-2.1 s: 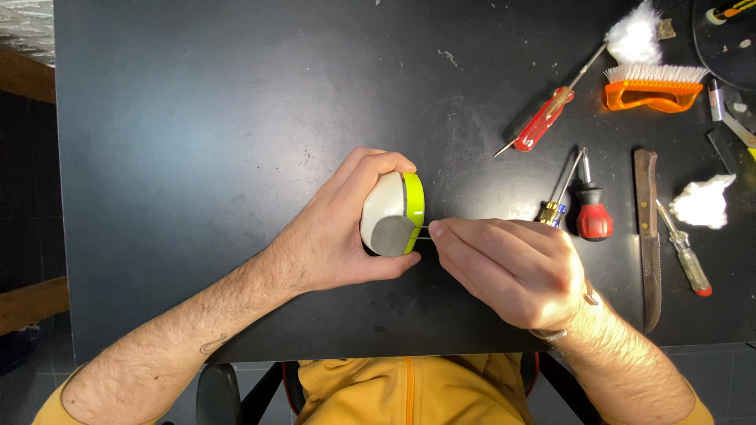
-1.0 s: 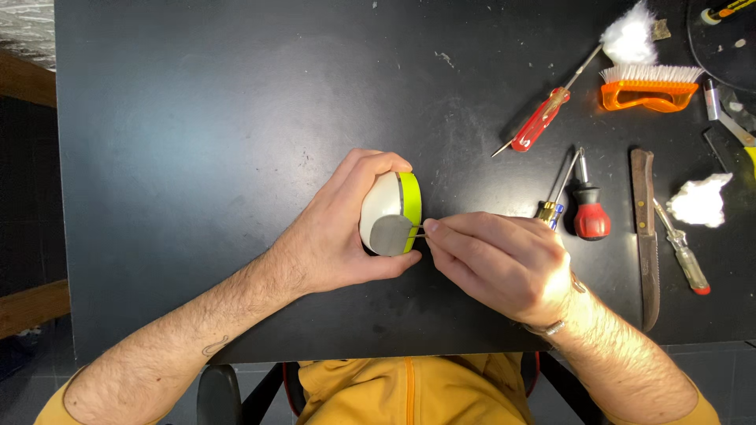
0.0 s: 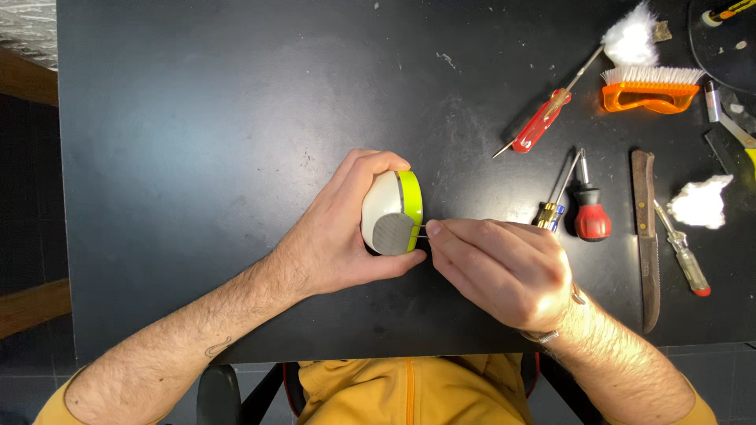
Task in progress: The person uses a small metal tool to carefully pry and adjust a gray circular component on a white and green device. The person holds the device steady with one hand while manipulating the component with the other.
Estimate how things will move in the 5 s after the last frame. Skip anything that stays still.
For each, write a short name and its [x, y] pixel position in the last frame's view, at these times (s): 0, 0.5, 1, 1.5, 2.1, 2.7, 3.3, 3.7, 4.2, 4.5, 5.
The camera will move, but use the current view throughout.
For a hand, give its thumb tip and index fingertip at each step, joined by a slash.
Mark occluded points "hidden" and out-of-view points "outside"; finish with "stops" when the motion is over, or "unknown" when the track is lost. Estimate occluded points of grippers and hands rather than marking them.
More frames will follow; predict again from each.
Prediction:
small metal tweezers: [424, 231] [425, 229] [432, 218] [430, 220] [428, 226] [428, 223] [428, 223] [427, 223] [427, 224] [427, 230] [420, 238]
left hand: [419, 260]/[409, 172] [421, 261]/[406, 168] [418, 252]/[423, 186] [421, 251]/[423, 186] [422, 253]/[421, 190] [422, 255]/[421, 191] [421, 252]/[421, 188] [421, 247]/[420, 188] [423, 248]/[419, 187] [419, 246]/[399, 186] [424, 246]/[397, 190]
right hand: [436, 237]/[438, 232] [434, 221]/[435, 225] [448, 213]/[444, 215] [441, 216]/[444, 219] [438, 224]/[439, 224] [434, 222]/[436, 221] [434, 225]/[437, 220] [435, 227]/[437, 222] [436, 223]/[438, 222] [441, 228]/[441, 232] [451, 258]/[432, 237]

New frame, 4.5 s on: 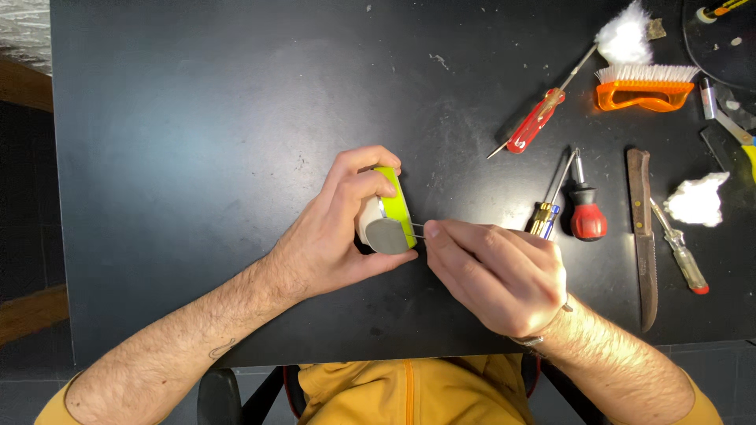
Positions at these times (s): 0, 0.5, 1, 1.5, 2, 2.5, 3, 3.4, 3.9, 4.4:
right hand: [434, 229]/[434, 233] [444, 259]/[425, 238] [429, 244]/[428, 235] [426, 228]/[426, 226] [420, 234]/[422, 229] [419, 233]/[421, 227] [416, 223]/[434, 218] [426, 230]/[429, 230] [424, 230]/[428, 227] [430, 242]/[427, 238]

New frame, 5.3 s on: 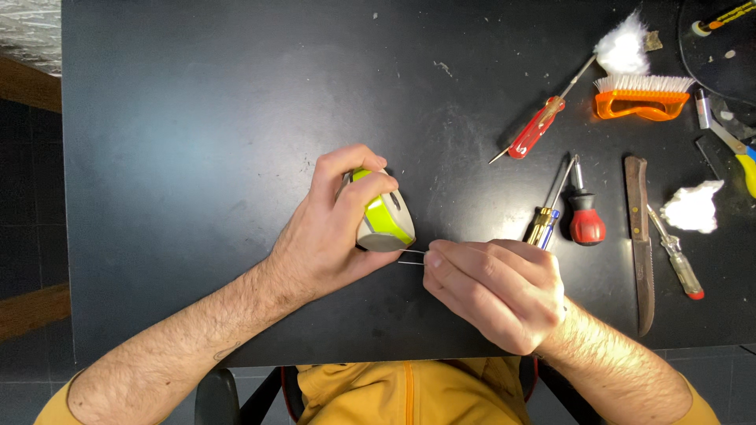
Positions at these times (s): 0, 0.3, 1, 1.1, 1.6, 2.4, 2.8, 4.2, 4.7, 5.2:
white and green device with gray disc: [384, 214] [387, 218] [387, 219] [387, 221] [388, 229] stops
small metal tweezers: [418, 257] [417, 258] [411, 248] [411, 246] [406, 240] [404, 240] [405, 238] [411, 249] stops
left hand: [398, 232]/[391, 183] [402, 237]/[395, 198] [404, 235]/[396, 182] [406, 235]/[397, 178] [397, 263]/[408, 182] [395, 260]/[406, 189] [398, 252]/[404, 188] [391, 245]/[405, 193] [388, 242]/[404, 190] [393, 235]/[406, 190]
right hand: [428, 260]/[438, 264] [429, 262]/[435, 261] [421, 252]/[428, 252] [425, 245]/[426, 245] [420, 238]/[419, 237] [417, 243]/[418, 241] [415, 246]/[419, 238] [433, 258]/[431, 255] stops

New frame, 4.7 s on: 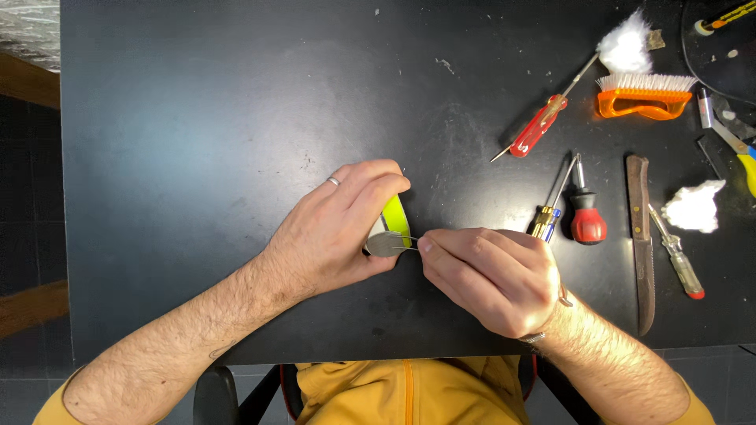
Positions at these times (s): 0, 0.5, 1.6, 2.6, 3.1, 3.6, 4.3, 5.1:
white and green device with gray disc: [390, 224] [390, 224] [391, 227] [392, 230] [391, 241] [389, 241] [380, 218] [382, 224]
small metal tweezers: [413, 243] [408, 244] [404, 242] [401, 256] [395, 274] [394, 273] [419, 249] [414, 227]
left hand: [387, 239]/[403, 186] [392, 232]/[405, 187] [402, 233]/[407, 193] [407, 262]/[409, 198] [395, 255]/[408, 211] [397, 249]/[407, 211] [397, 242]/[395, 184] [408, 265]/[392, 188]
right hand: [429, 246]/[433, 248] [428, 251]/[427, 248] [421, 250]/[422, 240] [435, 277]/[418, 258] [414, 283]/[415, 283] [417, 287]/[414, 282] [433, 248]/[437, 253] [429, 224]/[432, 229]

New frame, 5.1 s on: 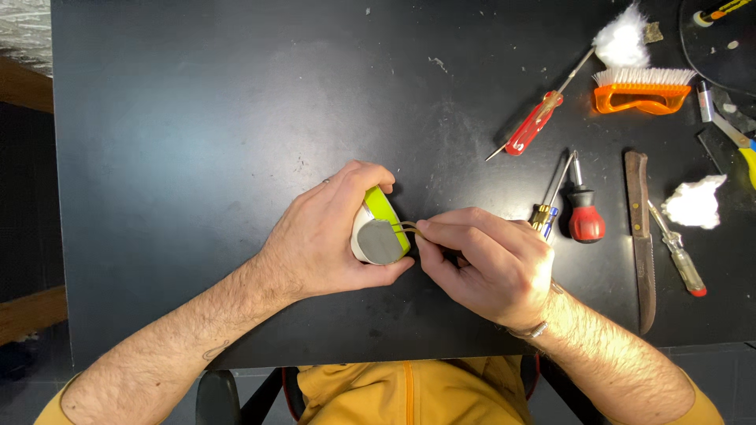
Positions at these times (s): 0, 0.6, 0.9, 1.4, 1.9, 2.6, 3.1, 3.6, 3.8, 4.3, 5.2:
right hand: [426, 224]/[429, 230] [423, 238]/[425, 236] [428, 256]/[427, 245] [429, 261]/[427, 249] [421, 247]/[427, 247] [417, 244]/[420, 242] [416, 238]/[420, 239] [416, 239]/[420, 240] [415, 242]/[417, 240] [424, 227]/[431, 237] [423, 235]/[422, 237]

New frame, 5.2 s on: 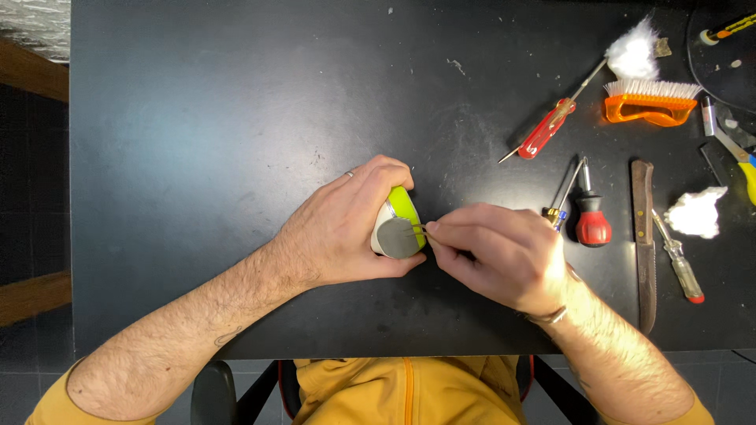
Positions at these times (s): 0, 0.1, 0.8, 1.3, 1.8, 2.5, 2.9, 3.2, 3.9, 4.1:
right hand: [437, 232]/[437, 233] [436, 231]/[441, 232] [430, 238]/[433, 234] [431, 238]/[431, 232] [443, 239]/[449, 241] [448, 251]/[447, 239] [443, 241]/[448, 236] [446, 227]/[447, 231] [447, 244]/[448, 238] [442, 229]/[449, 236]

